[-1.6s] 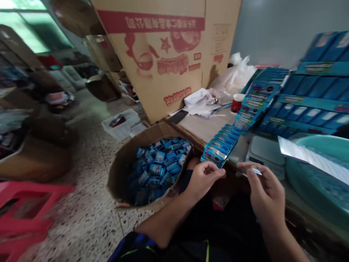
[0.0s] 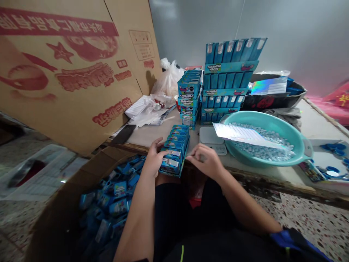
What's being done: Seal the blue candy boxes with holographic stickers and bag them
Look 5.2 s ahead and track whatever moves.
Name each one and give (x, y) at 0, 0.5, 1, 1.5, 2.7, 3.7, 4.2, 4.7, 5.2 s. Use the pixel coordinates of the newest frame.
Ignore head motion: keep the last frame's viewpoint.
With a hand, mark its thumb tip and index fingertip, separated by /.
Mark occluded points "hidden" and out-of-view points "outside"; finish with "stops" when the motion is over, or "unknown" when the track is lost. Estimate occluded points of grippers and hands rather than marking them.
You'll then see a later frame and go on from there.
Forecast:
holographic sticker sheet: (241, 135) (232, 130) (243, 135) (258, 144) (253, 144) (240, 135) stops
small holographic sticker: hidden hidden hidden hidden hidden (196, 151) (181, 168) stops
left hand: (169, 148)/(163, 137) (214, 130)/(215, 124) (249, 131)/(253, 132) (249, 139)/(242, 137) (248, 138)/(246, 135) (194, 148)/(174, 135) (182, 166)/(161, 144) (184, 180)/(172, 154) (182, 164)/(181, 165)
right hand: (189, 155)/(202, 161) (234, 134)/(232, 119) (253, 127)/(251, 126) (256, 153)/(254, 146) (262, 131)/(253, 118) (219, 167)/(217, 148) (200, 166)/(193, 149) (194, 184)/(168, 174) (190, 178)/(188, 143)

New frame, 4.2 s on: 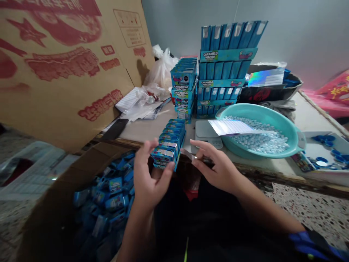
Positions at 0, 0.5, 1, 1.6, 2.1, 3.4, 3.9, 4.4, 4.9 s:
holographic sticker sheet: (236, 128) (236, 128) (236, 128) (236, 128) (236, 128) (236, 128) (236, 128) (236, 125) (248, 126)
small holographic sticker: (173, 166) (173, 166) (173, 166) (176, 166) (172, 145) (177, 137) (172, 133) stops
left hand: (175, 164)/(151, 141) (177, 177)/(164, 151) (175, 162)/(174, 162) (176, 163)/(177, 165) (168, 140)/(164, 132) (173, 132)/(171, 127) (164, 125)/(164, 118) (224, 123)/(210, 115) (235, 145)/(243, 151)
right hand: (194, 162)/(185, 145) (187, 183)/(159, 173) (183, 177)/(180, 139) (175, 172)/(178, 174) (175, 148)/(181, 154) (182, 135)/(181, 135) (189, 145)/(184, 141) (247, 144)/(240, 139) (257, 141)/(255, 130)

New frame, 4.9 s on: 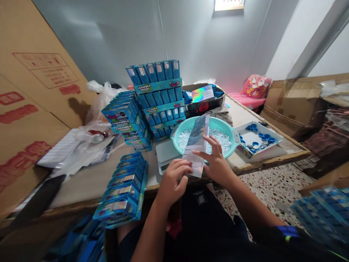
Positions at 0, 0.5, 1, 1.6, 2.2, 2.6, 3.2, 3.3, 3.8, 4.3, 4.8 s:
holographic sticker sheet: (196, 146) (192, 167) (177, 168) (161, 171) (202, 140) stops
small holographic sticker: hidden hidden hidden hidden (105, 187) (104, 195) (99, 203) (106, 198) (105, 203) (108, 186) (116, 173)
left hand: (185, 173)/(193, 175) (180, 168)/(185, 163) (166, 180)/(171, 168) (170, 187)/(170, 183) (110, 178)/(92, 181) (103, 189)/(79, 197) (114, 204)/(123, 195) (118, 203)/(125, 197) (108, 214)/(115, 212) (116, 179)/(117, 180) (120, 171)/(120, 174)
right hand: (203, 159)/(196, 152) (178, 196)/(173, 195) (175, 170)/(175, 173) (176, 169)/(174, 174) (164, 153)/(163, 144) (119, 188)/(120, 189) (125, 219)/(119, 191) (126, 222)/(118, 194) (140, 203)/(129, 182) (119, 178)/(120, 175) (128, 172)/(128, 172)

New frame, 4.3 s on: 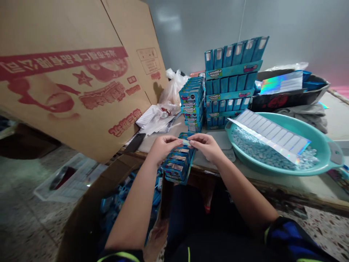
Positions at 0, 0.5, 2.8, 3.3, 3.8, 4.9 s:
holographic sticker sheet: (270, 135) (270, 135) (271, 101) (187, 142) (144, 191) (157, 173)
right hand: (188, 141)/(186, 139) (190, 140)/(188, 141) (333, 125)/(313, 127) (198, 166)/(200, 152) (164, 180)/(151, 181) (187, 180)/(187, 190)

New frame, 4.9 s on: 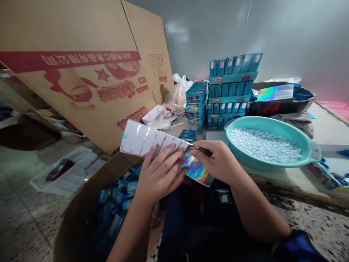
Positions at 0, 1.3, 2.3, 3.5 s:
holographic sticker sheet: (166, 151) (268, 134) stops
small holographic sticker: hidden (185, 121) (190, 122) (195, 124)
left hand: (183, 167)/(185, 160) (184, 116)/(173, 105) (190, 124)/(189, 125) (192, 124)/(192, 123)
right hand: (192, 150)/(192, 158) (202, 118)/(200, 116) (193, 117)/(193, 117) (200, 121)/(202, 124)

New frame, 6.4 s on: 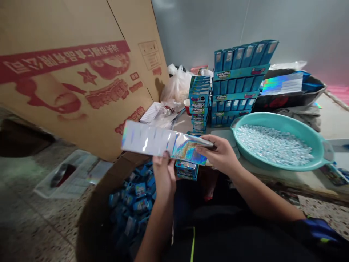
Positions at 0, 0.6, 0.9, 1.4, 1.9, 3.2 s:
holographic sticker sheet: (166, 144) (168, 156) (169, 151) (268, 115) (282, 133) (284, 136)
small holographic sticker: hidden hidden hidden (176, 155) (196, 149) (200, 134)
left hand: (164, 152)/(161, 145) (166, 154)/(171, 145) (178, 158)/(178, 150) (173, 149)/(165, 148) (199, 152)/(184, 131) (197, 137)/(195, 130)
right hand: (196, 149)/(194, 145) (193, 153)/(189, 153) (195, 148)/(191, 149) (285, 128)/(296, 121) (247, 143)/(245, 133) (204, 134)/(208, 138)

